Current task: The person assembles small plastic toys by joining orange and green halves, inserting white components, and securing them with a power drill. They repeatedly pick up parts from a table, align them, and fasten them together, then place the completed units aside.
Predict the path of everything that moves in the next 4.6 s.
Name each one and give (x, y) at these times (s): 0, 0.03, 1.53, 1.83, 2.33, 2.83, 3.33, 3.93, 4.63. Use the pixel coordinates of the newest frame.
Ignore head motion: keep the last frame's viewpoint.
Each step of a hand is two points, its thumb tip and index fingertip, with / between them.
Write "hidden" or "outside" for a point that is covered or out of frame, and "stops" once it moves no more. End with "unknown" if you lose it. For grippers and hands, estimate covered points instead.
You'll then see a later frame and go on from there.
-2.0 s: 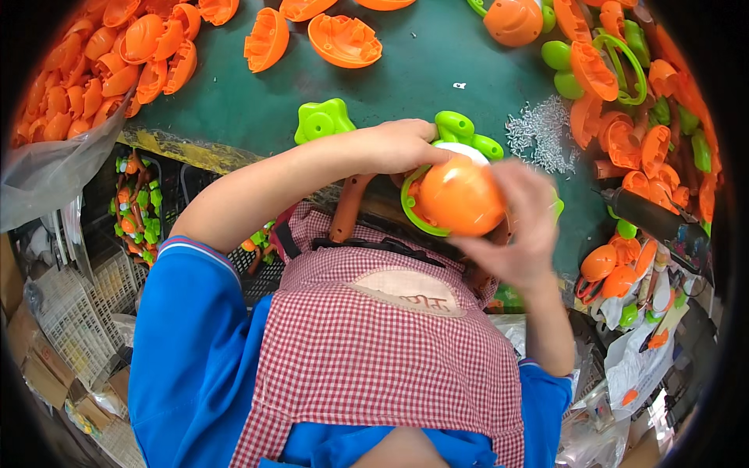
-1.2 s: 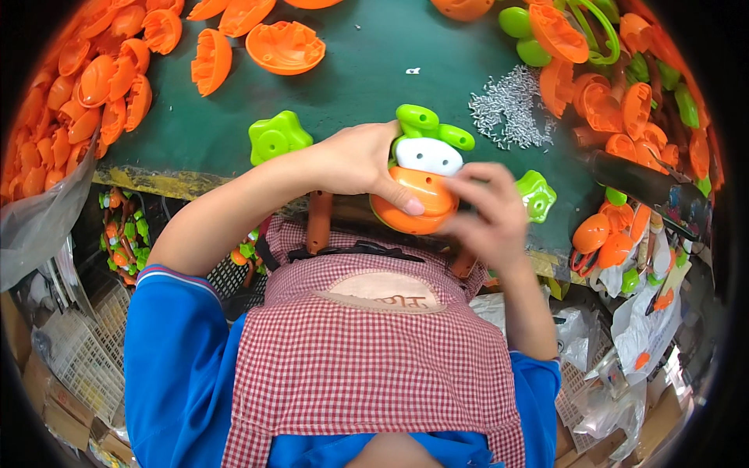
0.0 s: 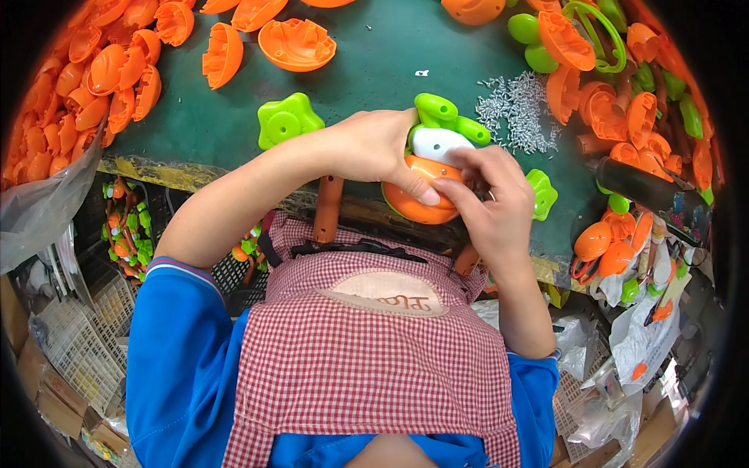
orange domed shell with screw holes: (421, 192) (425, 191) (429, 209) (430, 207) (425, 199) (436, 207) (440, 198) (446, 200) (457, 193)
toy assembly with white eyes and brown branches: (438, 149) (440, 150) (451, 167) (450, 162) (439, 155) (449, 160) (445, 153) (451, 159) (460, 149)
black electric screwdriver: (650, 194) (650, 194) (572, 260) (571, 252) (587, 179) (631, 263) (620, 288) (597, 235) (615, 159)
left hand: (436, 209)/(423, 142) (435, 208)/(423, 141) (434, 225)/(413, 163) (436, 223)/(410, 167) (434, 169)/(396, 145) (461, 190)/(459, 177) (448, 213)/(455, 177) (448, 217)/(453, 180) (474, 197)/(476, 164)
right hand: (458, 173)/(462, 164) (485, 173)/(492, 164) (493, 275)/(573, 157) (501, 283)/(540, 126) (555, 179)/(581, 109) (635, 322)/(674, 183) (595, 334)/(653, 176) (518, 253)/(556, 154) (585, 149)/(609, 98)

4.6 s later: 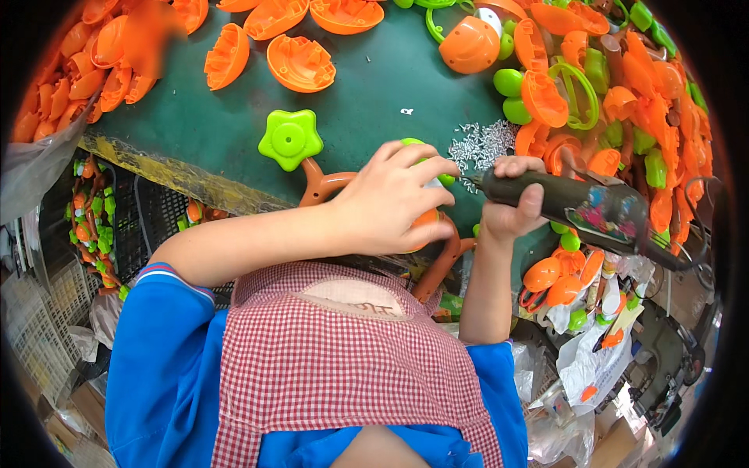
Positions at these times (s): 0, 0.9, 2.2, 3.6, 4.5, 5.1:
orange domed shell with screw holes: (421, 222) (399, 220) (408, 223) (413, 221) (421, 221) (417, 229)
toy assembly with white eyes and brown branches: (429, 184) (429, 204) (420, 188) (439, 194) (438, 187) (431, 179)
black electric screwdriver: (568, 205) (593, 267) (513, 347) (603, 234) (571, 270) (534, 217)
left hand: (436, 227)/(441, 198) (444, 198)/(452, 183) (392, 245)/(421, 204) (445, 171)/(450, 160) (410, 242)/(401, 174) (416, 237)/(400, 194)
right hand: (541, 196)/(572, 151) (591, 308)/(630, 198) (423, 348)/(456, 267) (598, 265)/(621, 154) (508, 322)/(563, 161) (443, 250)/(456, 153)

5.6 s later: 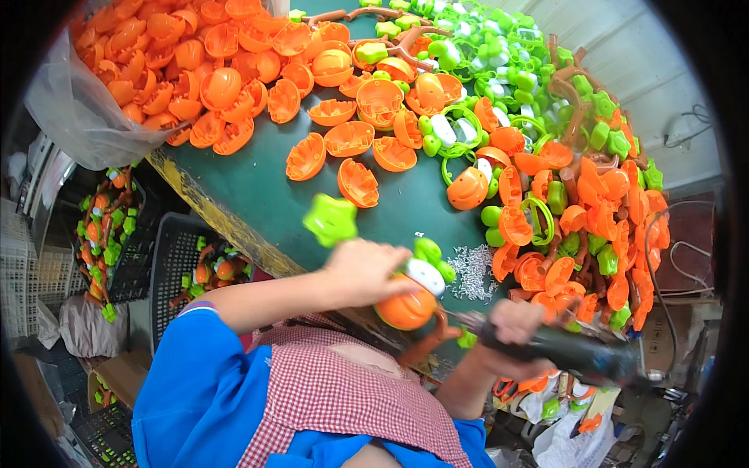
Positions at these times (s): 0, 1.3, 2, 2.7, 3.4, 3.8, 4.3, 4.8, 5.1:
green ring with white eyes: (444, 132) (402, 265) (392, 266) (402, 286) (412, 294) (417, 296) (417, 289) (415, 294) (411, 295)
brown branch with green star: hidden (587, 113) (581, 126) (453, 333) (455, 325) (461, 321) stops
brown branch with green star: (404, 49) (404, 49) (404, 49) (404, 49) (404, 49) (419, 56) (399, 12) (329, 268) (348, 277)
left hand: (406, 288)/(392, 257) (352, 279)/(358, 277) (366, 314)/(367, 309) (358, 323)/(368, 316) (374, 326)/(378, 324) (429, 101)/(441, 94) outside (355, 278)/(369, 265) (370, 289)/(385, 280)
right hand: (544, 373)/(562, 294) (574, 145)/(581, 134) (557, 131)/(566, 129) (438, 338)/(437, 334) (427, 343)/(445, 335) (396, 335)/(395, 326) (397, 329)/(398, 321) (391, 333)/(394, 326) (389, 336)/(390, 326)

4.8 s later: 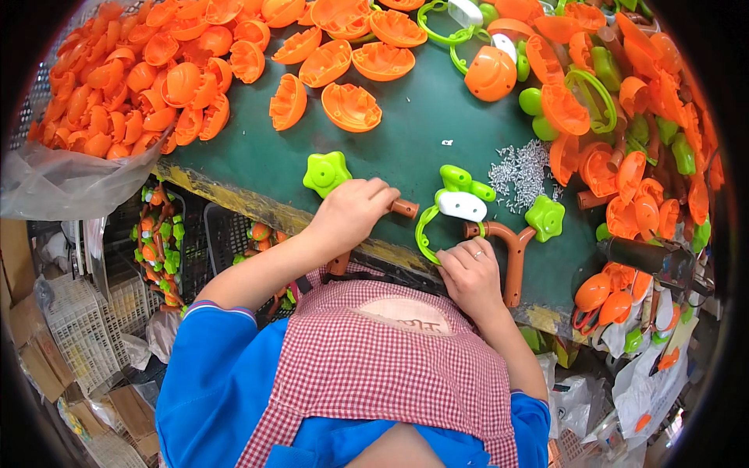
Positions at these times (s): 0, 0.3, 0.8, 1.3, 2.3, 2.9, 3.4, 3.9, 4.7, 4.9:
green ring with white eyes: (455, 215) (451, 218) (455, 220) (441, 214) (440, 249) (440, 249) (440, 249) (440, 249) (458, 204) (462, 196)
brown branch with green star: (349, 211) (372, 215) (378, 204) stops
smooth orange half shell: (214, 117) (214, 117) (214, 117) (311, 116) (477, 192) (487, 212) (483, 194) (483, 241) (505, 259) (488, 242)
left hand: (383, 212)/(393, 193) (402, 222)/(417, 207) (266, 132)/(256, 114) (285, 113)/(304, 103) (469, 138)/(474, 157) (497, 146)/(492, 174) (467, 131)/(483, 144) (467, 223)/(480, 204) (456, 207)/(432, 181) (443, 212)/(456, 181)
right hand: (442, 266)/(443, 258) (439, 270)/(437, 259) (442, 268)/(434, 254) (445, 250)/(455, 227) (515, 152)/(493, 158) (541, 179)/(515, 173) (532, 169)/(524, 147) (479, 244)/(509, 210) (517, 263)/(522, 238) (485, 257)/(501, 229)

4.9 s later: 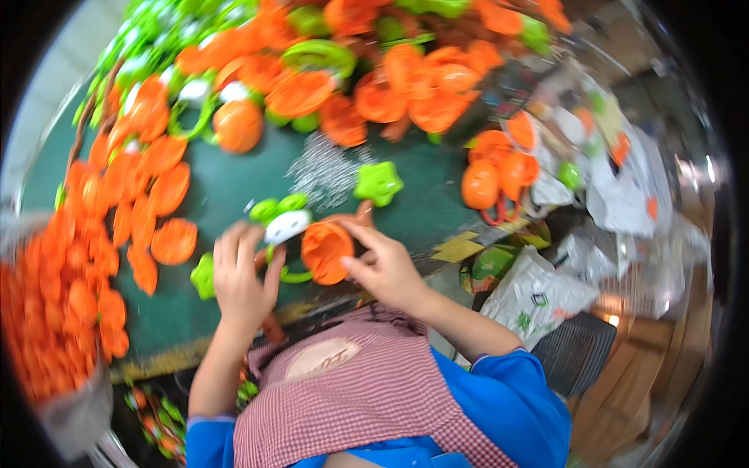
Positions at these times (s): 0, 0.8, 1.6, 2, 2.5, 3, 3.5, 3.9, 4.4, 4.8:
green ring with white eyes: (288, 235) (275, 227) (283, 229) stops
smooth orange half shell: (328, 252) (350, 261) stops
white tape roll: hidden hidden hidden hidden (515, 156) (396, 225) (371, 218) (357, 219) (377, 236) (374, 240)
left hand: (285, 259)/(268, 232) (306, 276)/(307, 260) (305, 270)/(310, 260) (304, 271)/(307, 261) (354, 247)/(364, 230) (382, 262)/(387, 229) (360, 242)/(366, 218) (349, 243)/(361, 222) (357, 249)/(361, 226) (356, 259)/(372, 239)
right hand: (346, 260)/(342, 227) (523, 130)/(522, 118) (527, 71)/(528, 75) (523, 61)/(526, 65) (529, 156)/(525, 141) (400, 225)/(405, 201) (401, 228)/(410, 204) (397, 225)/(402, 210) (394, 243)/(398, 218) (393, 245)/(398, 221)

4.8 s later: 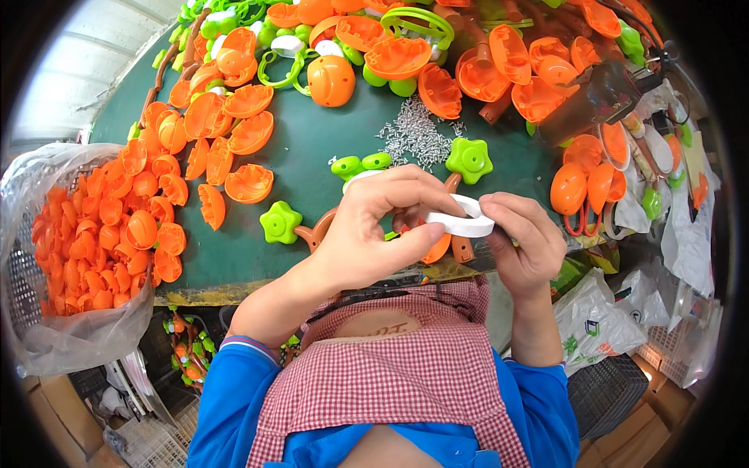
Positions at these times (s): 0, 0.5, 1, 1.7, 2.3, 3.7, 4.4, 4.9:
white tape roll: (458, 216) (473, 220) (475, 216) (466, 217) (431, 186) (455, 216) (444, 193) (496, 231)
left hand: (436, 231)/(455, 214) (452, 247)/(469, 220) (452, 248)/(474, 217) (446, 243)/(459, 224) (435, 220)/(442, 196) (434, 191)/(432, 161) (463, 214)/(449, 168) (484, 242)/(520, 224)
right hand: (475, 226)/(485, 202) (469, 216)/(476, 193) (464, 213)/(462, 191) (466, 203)/(475, 183) (469, 205)/(475, 197) (479, 213)/(480, 200) (534, 208)/(544, 206) (567, 216)/(584, 196)

